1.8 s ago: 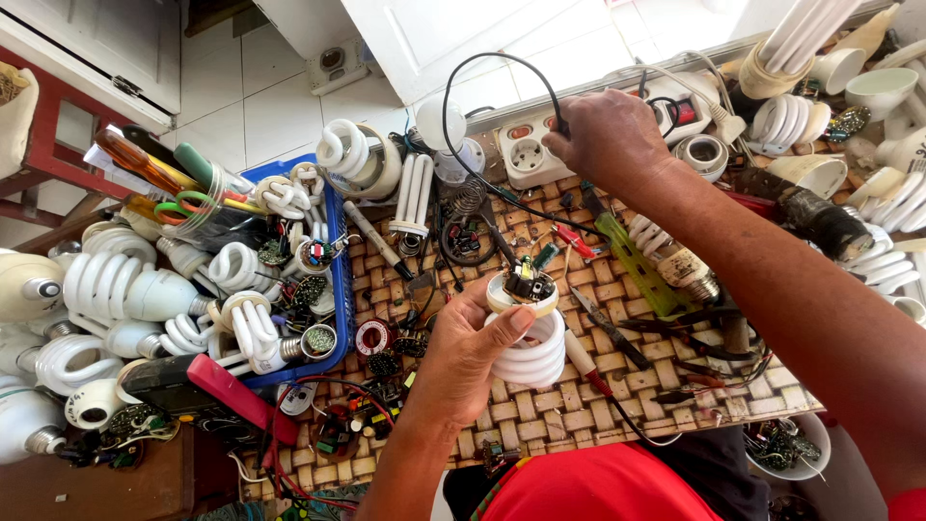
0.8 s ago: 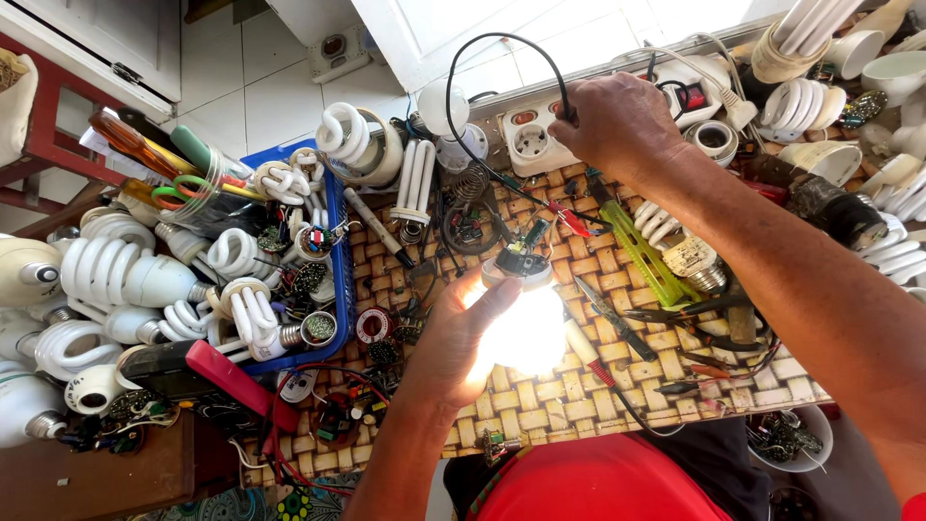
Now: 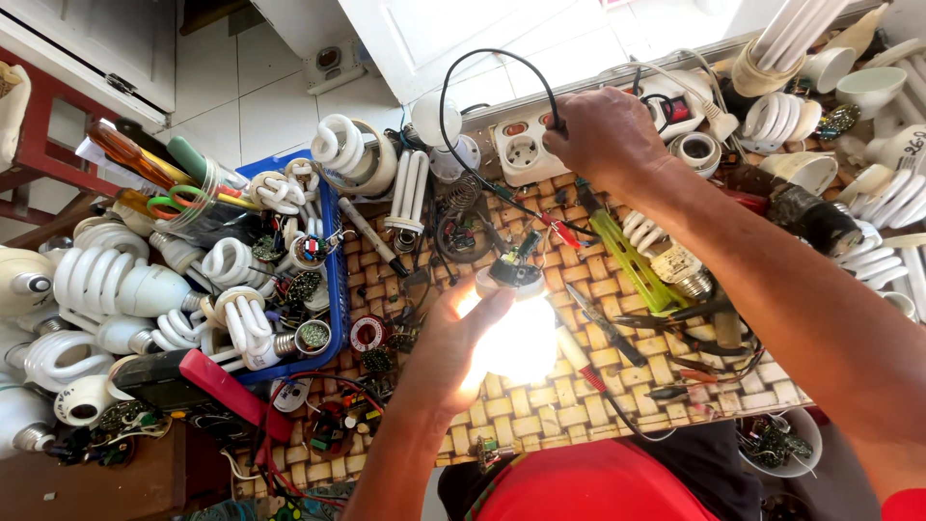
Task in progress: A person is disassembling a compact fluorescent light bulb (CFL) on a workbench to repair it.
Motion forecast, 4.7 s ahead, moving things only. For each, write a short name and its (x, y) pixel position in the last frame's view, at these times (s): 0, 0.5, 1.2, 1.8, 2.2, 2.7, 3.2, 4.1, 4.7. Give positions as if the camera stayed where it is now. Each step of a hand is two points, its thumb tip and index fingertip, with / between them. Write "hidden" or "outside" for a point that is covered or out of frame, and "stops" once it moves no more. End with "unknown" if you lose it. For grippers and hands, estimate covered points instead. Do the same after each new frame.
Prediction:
spiral CFL bulb with circuit board: (517, 318) (532, 333) (583, 334) (596, 335) (590, 316) (583, 313) (600, 297) (710, 205) (757, 169)
white plastic bulb housing with handwriting: (903, 149) (903, 149) (903, 149) (903, 149) (903, 149) (903, 149) (903, 149) (903, 149) (880, 122)
black test cord with plug and red alligator clips: (482, 179) (515, 192) (663, 299) (650, 313) (667, 296) (684, 303) (700, 289) (760, 228) (760, 228)
left hand: (505, 293)/(485, 271) (552, 345)/(536, 281) (628, 360)/(600, 294) (633, 356)/(605, 295) (626, 336)/(602, 279) (619, 322)/(592, 272) (641, 314)/(615, 255) (765, 223)/(720, 180) (823, 179)/(767, 139)
right hand: (544, 130)/(560, 129) (638, 123)/(642, 112) (746, 285)/(700, 269) (679, 311)/(664, 305) (697, 292)/(690, 269) (686, 320)/(692, 294) (716, 296)/(708, 286) outside outside/(924, 88)

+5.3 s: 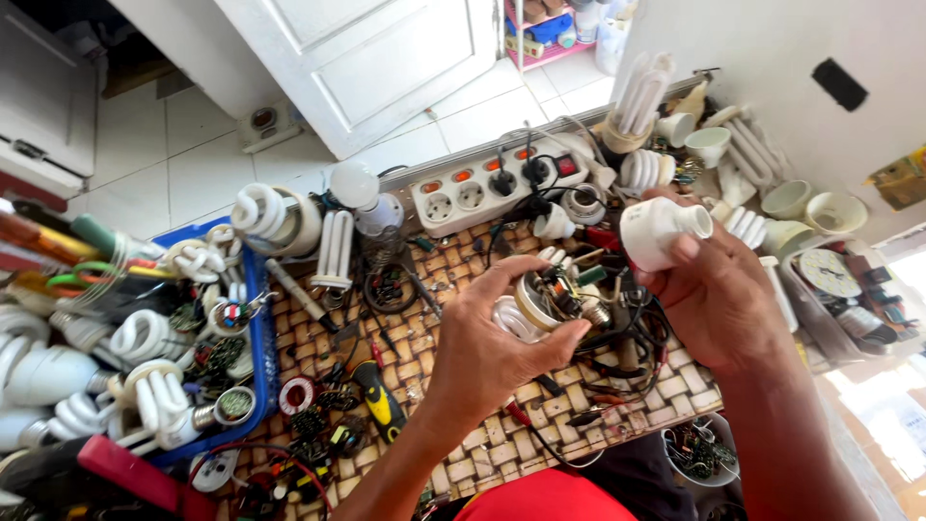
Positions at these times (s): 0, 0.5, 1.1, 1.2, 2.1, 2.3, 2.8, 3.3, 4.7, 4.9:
spiral CFL bulb with circuit board: (535, 307) (496, 337) (478, 346) (474, 352) (486, 369) (487, 370) (488, 391) (495, 387) (499, 355) (495, 353)
white plastic bulb housing with handwriting: (661, 233) (597, 294) (596, 318) (601, 338) (589, 345) (592, 342) (587, 315) (602, 289) (533, 326) (525, 332)
left hand: (581, 329)/(554, 271) (543, 361)/(498, 299) (522, 359)/(477, 306) (518, 369)/(483, 311) (527, 385)/(508, 331) (528, 388)/(508, 339) (498, 375)/(501, 332) (510, 375)/(502, 323) (534, 373)/(489, 313) (529, 372)/(488, 312)
right hand: (683, 239)/(652, 198) (642, 292)/(589, 255) (642, 304)/(589, 280) (617, 315)/(600, 312) (577, 333)/(566, 328) (572, 322)/(564, 319) (615, 293)/(573, 266) (655, 265)/(602, 241) (565, 293)/(533, 288) (557, 305)/(529, 291)

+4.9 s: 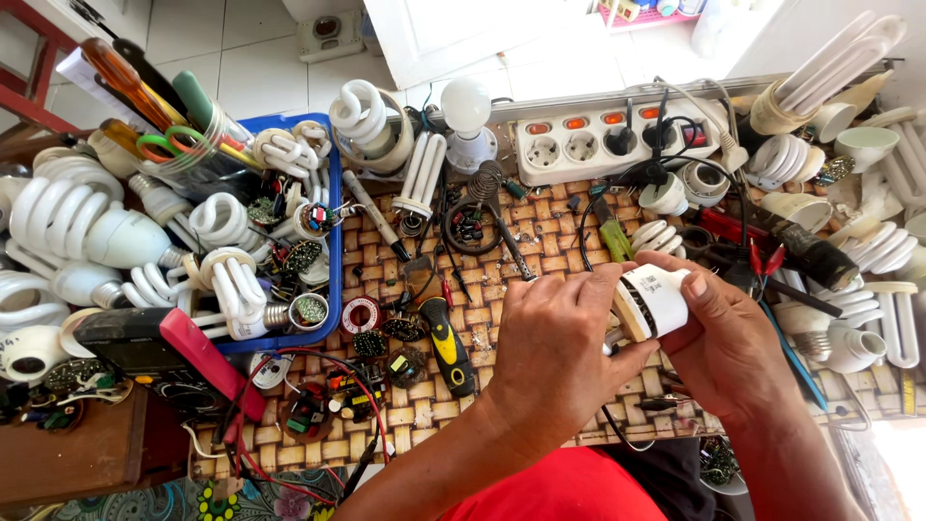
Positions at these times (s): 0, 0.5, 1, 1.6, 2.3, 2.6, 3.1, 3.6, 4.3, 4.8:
spiral CFL bulb with circuit board: (619, 316) (617, 327) (624, 326) (630, 338) (627, 367) (630, 393) (639, 404) (642, 411) (642, 420) (641, 424)
white plastic bulb housing with handwriting: (657, 300) (652, 305) (658, 305) (676, 311) (682, 326) (684, 337) (694, 340) (690, 342) (685, 345) (682, 347)
left hand: (654, 343)/(623, 269) (658, 343)/(623, 267) (670, 334)/(635, 270) (680, 341)/(641, 277) (694, 393)/(645, 323) (671, 386)/(652, 339) (639, 343)/(682, 367) (627, 342)/(700, 355) (620, 347)/(699, 339) (608, 348)/(698, 344)
right hand: (692, 279)/(646, 259) (678, 290)/(639, 263) (681, 295)/(646, 263) (673, 344)/(649, 267) (716, 358)/(653, 286) (733, 366)/(666, 291) (743, 367)/(665, 291) (760, 365)/(659, 283) (762, 371)/(653, 285) (765, 376)/(648, 287)

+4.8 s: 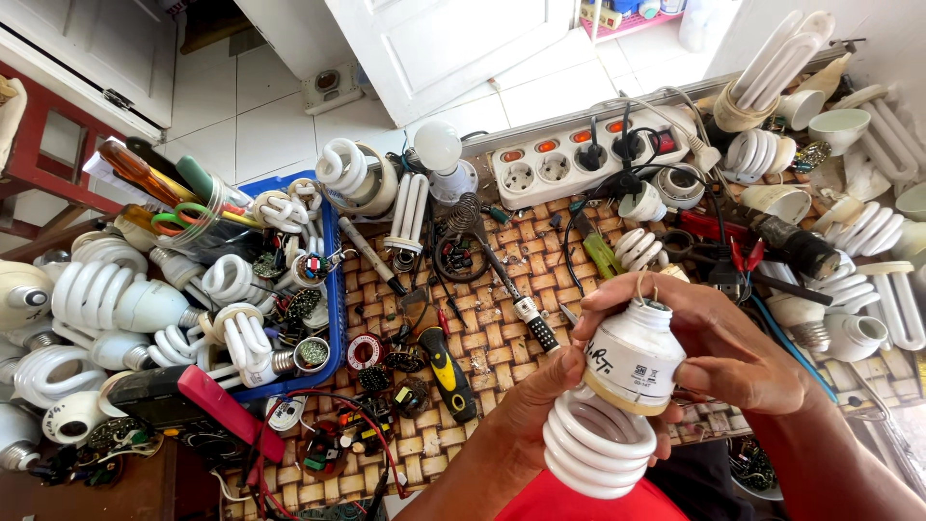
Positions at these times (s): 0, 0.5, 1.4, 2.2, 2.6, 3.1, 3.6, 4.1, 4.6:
spiral CFL bulb with circuit board: (603, 433) (595, 429) (581, 419) (579, 360) (560, 384) (558, 418) (561, 423) stops
white plastic bulb housing with handwriting: (635, 355) (623, 349) (614, 345) (627, 294) (599, 307) (592, 330) (595, 331) (593, 336) (595, 345)
left hand: (575, 361)/(666, 347) (567, 353)/(647, 334) (568, 344)/(632, 356) (614, 445)/(568, 298) (579, 346)/(556, 294) (600, 381)/(548, 322) (615, 387)/(551, 325) (560, 372)/(551, 329) (590, 379)/(557, 341)
right hand: (684, 377)/(592, 301) (671, 379)/(579, 265) (605, 411)/(601, 309) (612, 329)/(627, 262) (602, 339)/(594, 274) (639, 343)/(585, 288) (634, 339)/(586, 296) (612, 383)/(586, 301) (610, 392)/(590, 311)

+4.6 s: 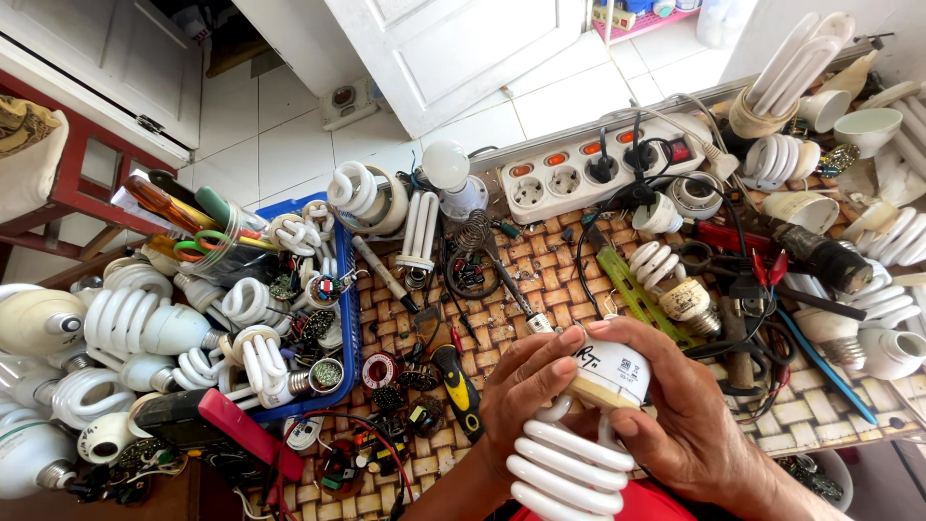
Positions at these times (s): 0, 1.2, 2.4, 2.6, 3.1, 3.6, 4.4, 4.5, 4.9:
spiral CFL bulb with circuit board: (573, 454) (595, 426) (596, 433) (597, 439) (603, 446) (603, 448) (594, 469) (594, 464) (591, 444)
white plastic bulb housing with handwriting: (609, 369) (631, 357) (633, 363) (634, 370) (637, 379) (637, 380) (624, 392) (622, 387) (606, 365)
left hand: (604, 405)/(568, 366) (618, 402)/(630, 365) (618, 404)/(631, 358) (618, 401)/(633, 376) (618, 398)/(636, 378) (614, 396)/(633, 381) (575, 390)/(638, 396) (574, 386)/(629, 395) (589, 396)/(611, 379)
right hand: (626, 418)/(604, 331) (671, 382)/(622, 341) (658, 414)/(618, 346) (639, 429)/(622, 340) (630, 430)/(620, 347) (629, 437)/(623, 348) (650, 469)/(625, 373) (641, 459)/(619, 362) (608, 439)/(590, 338)

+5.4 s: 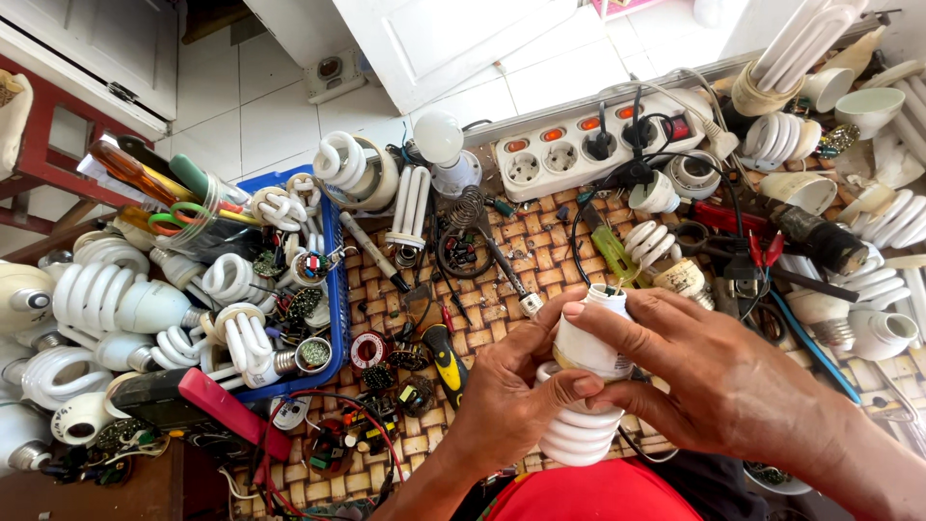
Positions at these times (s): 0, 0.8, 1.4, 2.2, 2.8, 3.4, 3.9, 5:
spiral CFL bulb with circuit board: (582, 414) (584, 402) (581, 394) (585, 394) (579, 404) (579, 398) (582, 399) (574, 426)
left hand: (595, 380)/(581, 297) (581, 354)/(577, 286) (592, 366)/(573, 288) (597, 367)/(573, 294) (596, 378)/(577, 300) (598, 370)/(576, 296) (604, 380)/(577, 296) (556, 368)/(578, 301)
right hand: (601, 397)/(577, 304) (611, 376)/(578, 295) (605, 370)/(562, 316) (612, 364)/(567, 317) (609, 376)/(566, 317) (607, 376)/(560, 327) (597, 384)/(562, 332) (600, 402)/(570, 309)

